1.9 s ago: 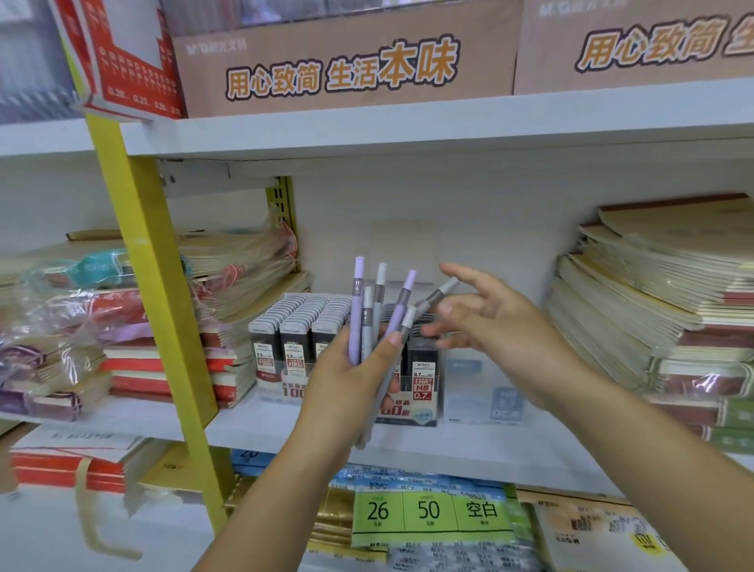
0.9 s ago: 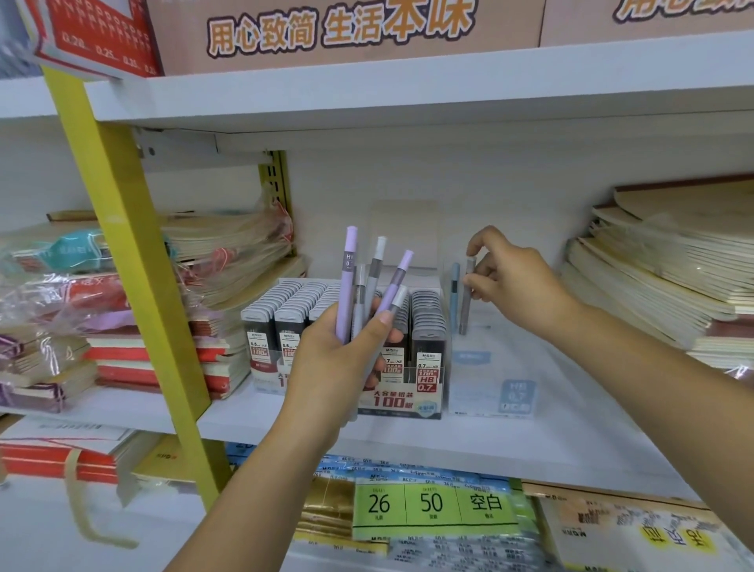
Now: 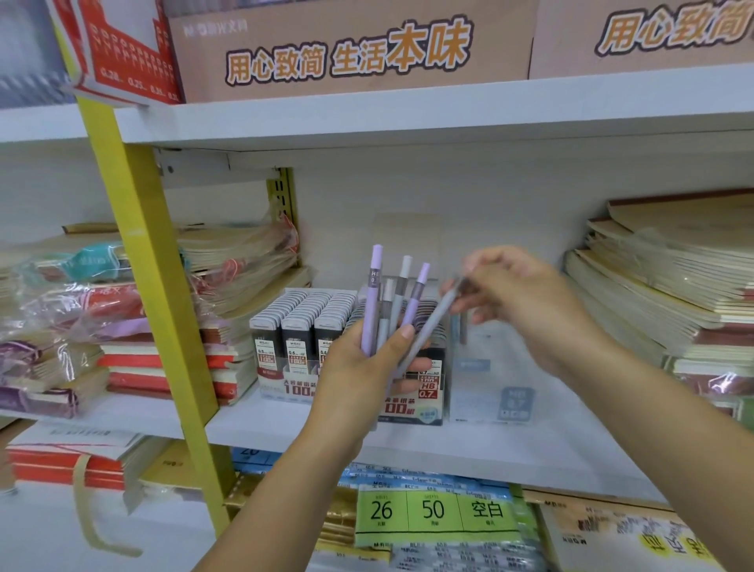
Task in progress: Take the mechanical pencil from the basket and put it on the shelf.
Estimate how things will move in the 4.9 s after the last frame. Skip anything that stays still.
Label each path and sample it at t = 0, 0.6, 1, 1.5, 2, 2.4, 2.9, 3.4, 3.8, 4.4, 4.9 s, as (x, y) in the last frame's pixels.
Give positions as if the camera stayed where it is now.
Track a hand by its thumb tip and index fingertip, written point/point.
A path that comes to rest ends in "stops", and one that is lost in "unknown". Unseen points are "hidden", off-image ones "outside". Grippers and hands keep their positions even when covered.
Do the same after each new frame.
bunch of purple and grey mechanical pencils: (385, 316) (374, 317) (378, 322) (401, 325) (386, 321) (384, 322) (395, 327) (392, 317) (382, 319) (388, 327) (401, 328)
light grey mechanical pencil: (431, 323) (479, 305) (475, 311) (474, 310) (473, 309) (473, 309) (473, 309) (473, 309) (473, 309) hidden hidden
purple mechanical pencil: (411, 309) (394, 311) (399, 316) (431, 319) (487, 301) (484, 307) (483, 318) stops
light grey mechanical pencil: (398, 301) (383, 304) (389, 307) (417, 311) (403, 312) (402, 313) (418, 316) (495, 280) (480, 310) (475, 314) (474, 317)
light grey mechanical pencil: hidden hidden hidden hidden hidden hidden hidden hidden (391, 326) (397, 331) (463, 299)
purple mechanical pencil: (371, 302) (358, 306) (362, 309) (385, 309) (376, 308) (375, 311) (384, 309) (389, 310) (376, 309) (383, 319) (401, 324)
left hand: (406, 325)/(410, 315) (384, 326)/(393, 342) (392, 329)/(400, 337) (421, 332)/(428, 331) (398, 327)/(407, 338) (397, 328)/(409, 344) (422, 330)/(428, 336) (405, 326)/(427, 338) (398, 331)/(416, 336) (400, 335)/(422, 335) (417, 344)/(434, 342)
right hand: (465, 264)/(463, 266) (475, 279)/(486, 276) (471, 285)/(482, 276) (430, 293)/(429, 271) (490, 282)/(486, 269) (479, 286)/(487, 269) (443, 277)/(435, 268) (499, 253)/(498, 244) (473, 291)/(478, 277) (478, 286)/(484, 276) (497, 248)/(493, 247)

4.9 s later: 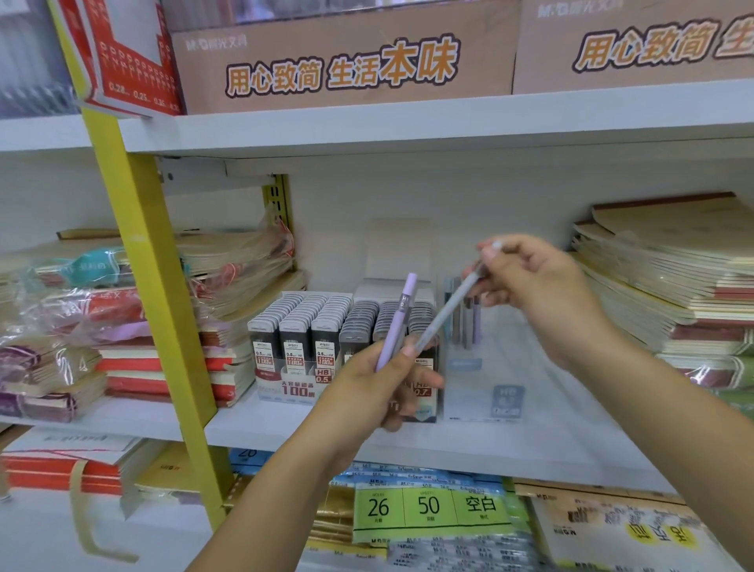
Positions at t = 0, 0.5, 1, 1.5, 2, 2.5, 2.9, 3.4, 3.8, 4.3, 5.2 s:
bunch of purple and grey mechanical pencils: (396, 328) (384, 323) (379, 321) (385, 318) hidden hidden hidden hidden hidden hidden hidden
light grey mechanical pencil: (455, 300) (475, 311) (467, 319) (467, 319) hidden hidden hidden hidden hidden hidden hidden
grey mechanical pencil: hidden hidden (387, 319) (395, 312) (492, 286) (462, 313) (456, 320) (458, 317) (459, 314) (459, 314) hidden
purple mechanical pencil: (396, 324) (383, 319) (377, 319) (383, 316) (400, 325) (394, 325) (390, 326) (446, 320) (492, 305) (482, 314) hidden
left hand: (411, 343)/(427, 341) (393, 335)/(408, 342) (388, 337)/(409, 339) (394, 335)/(419, 332) (409, 339)/(434, 346) (398, 340)/(423, 349) (395, 340)/(418, 349) (450, 345)/(462, 354) (457, 368)/(458, 327) (444, 375)/(445, 347) outside
right hand: (486, 250)/(482, 250) (471, 292)/(470, 291) (454, 294)/(465, 279) (465, 282)/(459, 278) (518, 241)/(527, 226) (457, 293)/(465, 279) (452, 296)/(459, 281) (457, 278)/(452, 269) (489, 288)/(487, 279) (479, 296)/(488, 283) outside

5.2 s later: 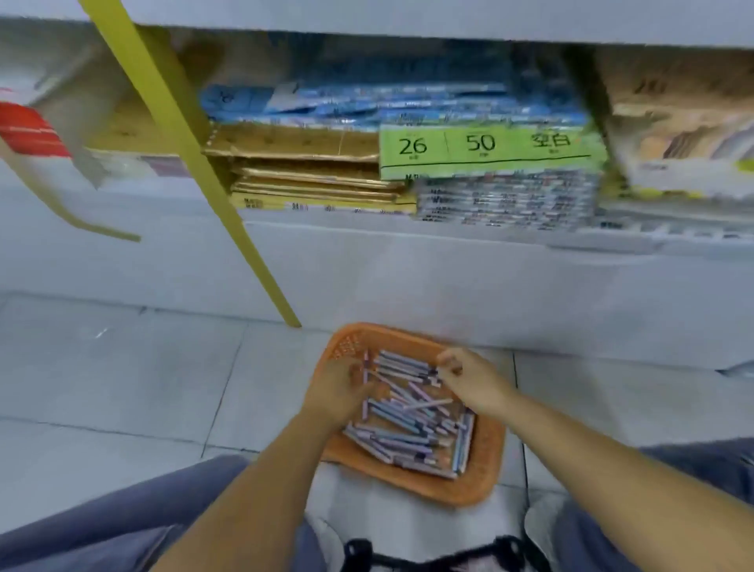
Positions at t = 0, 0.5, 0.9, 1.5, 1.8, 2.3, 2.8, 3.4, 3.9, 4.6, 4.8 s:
bunch of pastel mechanical pencils: hidden hidden (361, 387) (385, 335) (427, 339) (472, 241) (437, 194) (402, 42) outside outside outside
purple mechanical pencil: hidden hidden hidden hidden hidden hidden (533, 184) (493, 108) hidden outside outside
pale pink mechanical pencil: hidden hidden hidden hidden hidden hidden hidden (468, 17) outside outside outside
pale pink mechanical pencil: hidden hidden hidden hidden hidden hidden hidden (432, 10) outside outside outside
left hand: (372, 382)/(371, 376) (372, 393)/(349, 383) (363, 392)/(356, 392) (392, 341)/(380, 355) (436, 326)/(438, 326) (471, 242)/(447, 271) (437, 218)/(414, 251) (415, 54)/(448, 100) outside outside outside
right hand: (440, 369)/(436, 358) (419, 415)/(431, 386) (417, 414)/(426, 399) (432, 392)/(443, 393) (459, 356)/(468, 355) (493, 273)/(478, 241) (501, 191)/(481, 155) (533, 141)/(547, 119) unknown

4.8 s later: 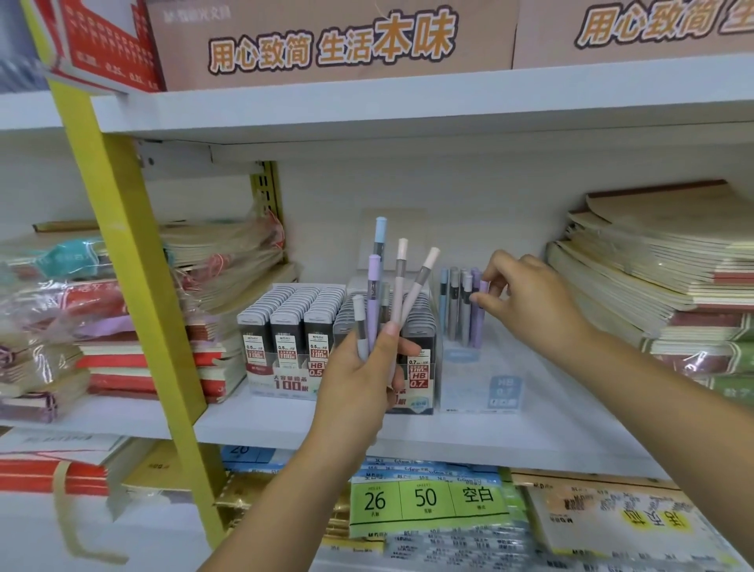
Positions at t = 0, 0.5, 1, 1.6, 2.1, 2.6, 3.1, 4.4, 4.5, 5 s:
bunch of pastel mechanical pencils: (383, 307) (399, 318) (381, 312) (384, 315) (407, 318) (398, 321) (396, 322) (395, 321) (397, 319) (405, 332)
pale pink mechanical pencil: (412, 292) (436, 302) (497, 282) (487, 301) hidden hidden hidden hidden hidden hidden
pale pink mechanical pencil: (397, 292) (416, 303) (400, 301) (402, 305) (435, 306) (515, 265) (494, 298) (487, 306) (487, 307) hidden
grey mechanical pencil: hidden hidden hidden hidden hidden hidden hidden hidden (415, 329) (469, 311)
light blue mechanical pencil: (377, 264) (395, 274) (381, 270) (385, 274) (419, 277) (413, 283) (411, 287) (409, 292) (411, 291) (416, 305)
purple mechanical pencil: (372, 304) (388, 310) (375, 309) (378, 312) (406, 316) (399, 318) (397, 318) (392, 319) (393, 317) (404, 328)
light grey mechanical pencil: (362, 330) (374, 336) (361, 335) (364, 337) (384, 338) (378, 340) (378, 341) (378, 344) (380, 342) (391, 352)
left hand: (390, 320)/(411, 349) (409, 328)/(431, 349) (393, 326)/(412, 330) (395, 327)/(416, 335) (425, 335)/(437, 344) (413, 336)/(428, 338) (410, 338)/(426, 342) (409, 341)/(430, 339) (414, 339)/(438, 341) (425, 354)/(446, 365)
right hand: (472, 295)/(487, 288) (448, 278)/(444, 257) (498, 262)/(497, 253) (488, 280)/(490, 263) (465, 282)/(451, 258) (524, 240)/(546, 209) (494, 282)/(493, 265) (494, 283)/(489, 267) (497, 275)/(495, 252) (511, 249)/(507, 247)

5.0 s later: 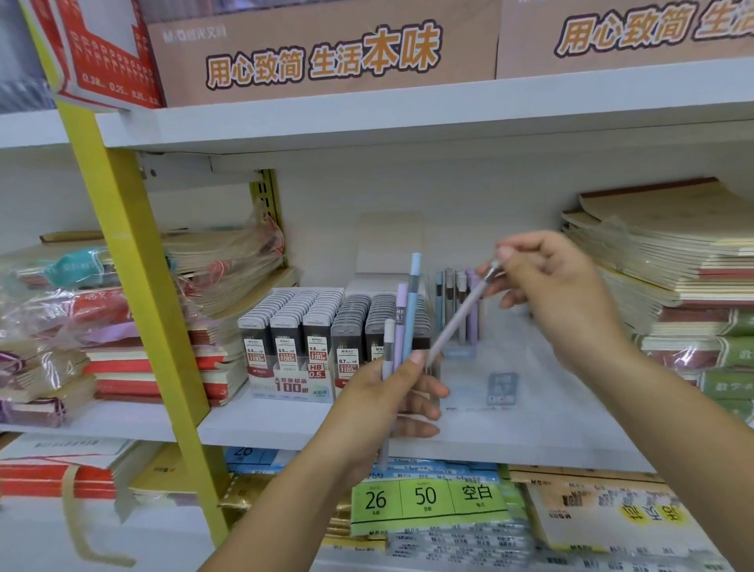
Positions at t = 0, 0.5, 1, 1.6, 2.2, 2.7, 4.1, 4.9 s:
bunch of pastel mechanical pencils: (401, 333) (388, 334) (388, 334) (401, 338) (381, 336) (383, 333) hidden hidden
light blue mechanical pencil: (411, 307) (400, 307) (400, 309) (492, 263) (448, 307) (440, 308) stops
purple mechanical pencil: (399, 329) (388, 331) (388, 330) (410, 331) (394, 327) (397, 320) (473, 313) hidden
light grey mechanical pencil: (388, 353) (377, 354) (374, 353) (389, 350) (366, 349) (368, 347) (399, 344) (482, 304)
left hand: (420, 354)/(441, 364) (400, 353)/(423, 364) (401, 350)/(421, 363) (415, 348)/(427, 358) (384, 347)/(401, 352) (388, 338)/(408, 340) (408, 359)/(427, 360) (434, 374)/(436, 334)
right hand: (501, 250)/(497, 248) (456, 280)/(459, 277) (446, 284)/(454, 278) (515, 234)/(525, 219) (449, 293)/(455, 278) (450, 283)/(448, 265) (464, 301)/(476, 289) (488, 271)/(478, 262)

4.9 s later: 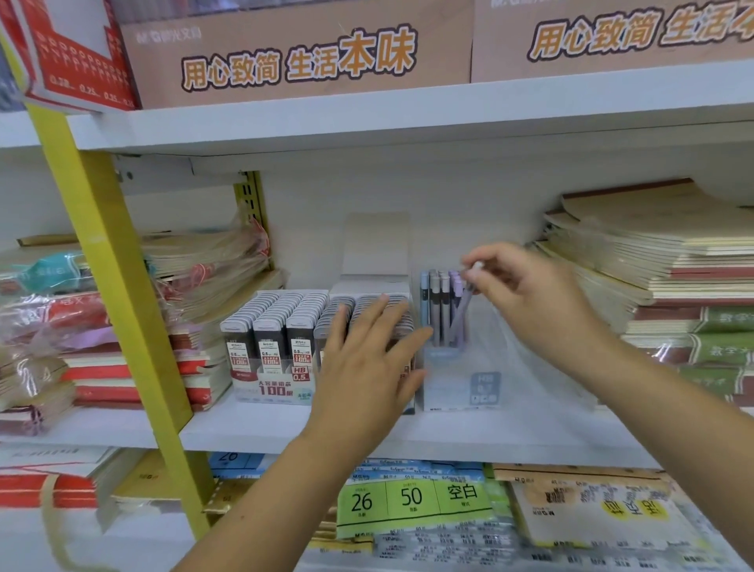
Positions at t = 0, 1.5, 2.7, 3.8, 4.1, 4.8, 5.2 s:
bunch of blue and white mechanical pencils: hidden hidden outside outside outside (382, 484) (350, 368)
light blue mechanical pencil: hidden hidden hidden outside outside (420, 487) (470, 298)
left hand: (418, 374)/(419, 335) outside outside outside outside (372, 512)/(388, 515) (340, 396)/(355, 389)
right hand: (468, 272)/(459, 263) outside outside outside outside (440, 463)/(437, 447) (485, 273)/(482, 264)

